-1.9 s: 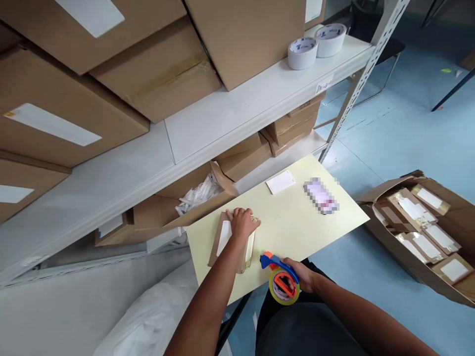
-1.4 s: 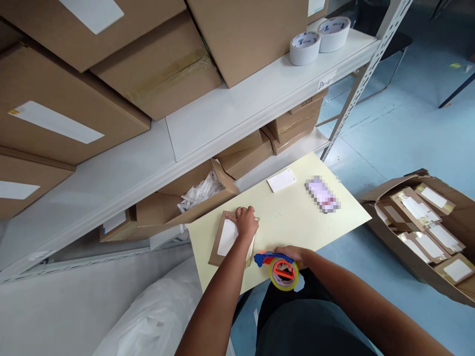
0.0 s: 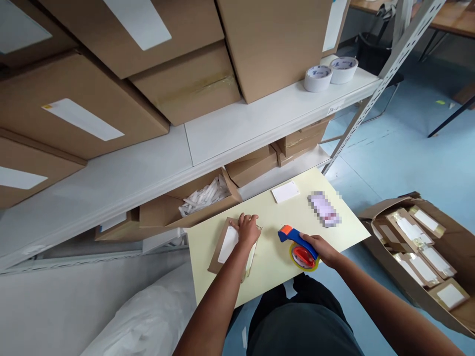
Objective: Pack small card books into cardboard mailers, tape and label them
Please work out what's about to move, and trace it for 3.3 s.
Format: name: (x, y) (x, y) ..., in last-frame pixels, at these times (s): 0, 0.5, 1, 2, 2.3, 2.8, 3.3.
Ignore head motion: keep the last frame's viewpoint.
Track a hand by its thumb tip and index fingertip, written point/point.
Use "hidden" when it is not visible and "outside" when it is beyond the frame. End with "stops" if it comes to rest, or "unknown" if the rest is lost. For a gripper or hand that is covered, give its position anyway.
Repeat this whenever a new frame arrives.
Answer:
small cardboard mailer: (230, 247) (227, 247) (224, 251) (222, 253) (223, 252) (226, 255) (239, 246)
orange and blue tape dispenser: (300, 248) (294, 228) (279, 189) (242, 118) stops
left hand: (256, 231)/(258, 219) (241, 217)/(237, 217) (237, 221)/(236, 216) (234, 247)/(231, 236) (231, 249)/(231, 237) (225, 256)/(212, 248) (249, 267)/(245, 259)
right hand: (299, 233)/(300, 246) (298, 218)/(294, 225) (284, 192)/(284, 195) (239, 195)/(236, 190) (229, 236)/(234, 233) (238, 272)/(240, 260) (264, 261)/(248, 249)

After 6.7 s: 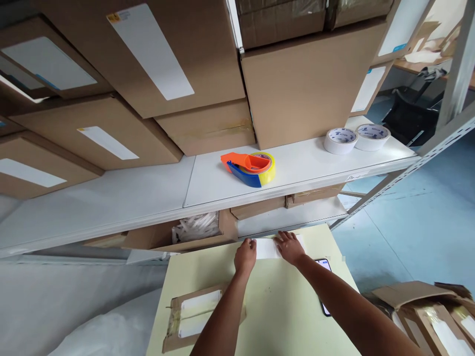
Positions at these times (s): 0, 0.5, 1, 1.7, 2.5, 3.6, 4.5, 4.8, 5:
white adhesive label: (266, 248) (244, 252) (186, 338) outside outside outside outside outside outside
label backing paper: hidden hidden hidden hidden hidden outside (145, 252) hidden hidden
left hand: (253, 240)/(254, 244) (235, 249)/(236, 250) outside outside outside outside outside outside outside
right hand: (279, 246)/(274, 238) (281, 247)/(275, 237) (232, 312)/(236, 320) outside outside outside (150, 260)/(162, 249) (117, 294)/(135, 281) outside

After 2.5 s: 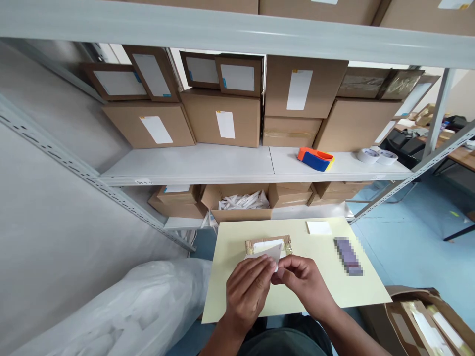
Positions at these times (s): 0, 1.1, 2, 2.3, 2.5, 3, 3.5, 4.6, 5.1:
white adhesive label: (270, 254) (255, 257) (192, 275) (212, 273) (231, 259) (277, 267) (269, 251) (269, 252) (263, 247)
label backing paper: hidden (256, 254) (245, 193) hidden hidden hidden hidden hidden hidden
left hand: (269, 273)/(281, 266) (250, 257)/(255, 257) (177, 281)/(183, 289) (193, 279)/(203, 282) (235, 267)/(239, 269) (259, 261)/(255, 254) (259, 251)/(254, 245) (268, 265)/(266, 245) unknown
right hand: (276, 268)/(273, 275) (262, 263)/(259, 265) (254, 197)/(254, 195) (246, 207)/(243, 207) (254, 239)/(253, 246) (291, 258)/(293, 267) (280, 245)/(278, 248) (272, 265)/(275, 244) (279, 253)/(291, 234)

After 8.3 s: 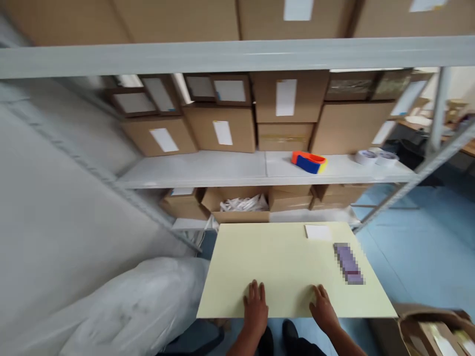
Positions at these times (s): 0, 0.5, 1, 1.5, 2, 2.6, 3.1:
left hand: (263, 309)/(263, 284) (270, 308)/(266, 284) outside outside outside outside unknown

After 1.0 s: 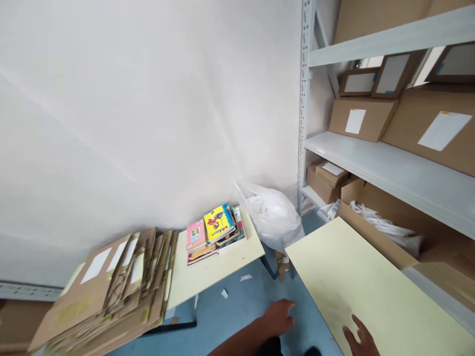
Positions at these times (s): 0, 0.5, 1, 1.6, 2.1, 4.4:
small pink and blue card book: (196, 233) (196, 233) (196, 233) (194, 238) (200, 238) (363, 304)
left hand: (292, 321)/(297, 305) (220, 268)/(224, 259) (208, 246)/(214, 232) (192, 242)/(189, 240) (188, 245)/(192, 241) (351, 293)/(354, 282)
right hand: (339, 317)/(343, 311) (270, 261)/(274, 257) (216, 239)/(221, 235) (200, 241)/(206, 238) (200, 235)/(208, 232) unknown

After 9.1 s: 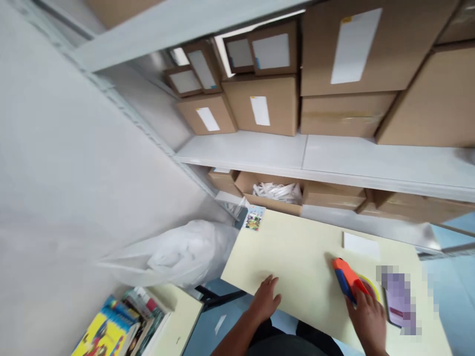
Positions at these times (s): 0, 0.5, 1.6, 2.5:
left hand: (279, 297)/(278, 277) (193, 272)/(201, 264) unknown
right hand: (349, 295)/(350, 287) (253, 276)/(256, 270) (207, 281)/(208, 275) (243, 294)/(246, 292)

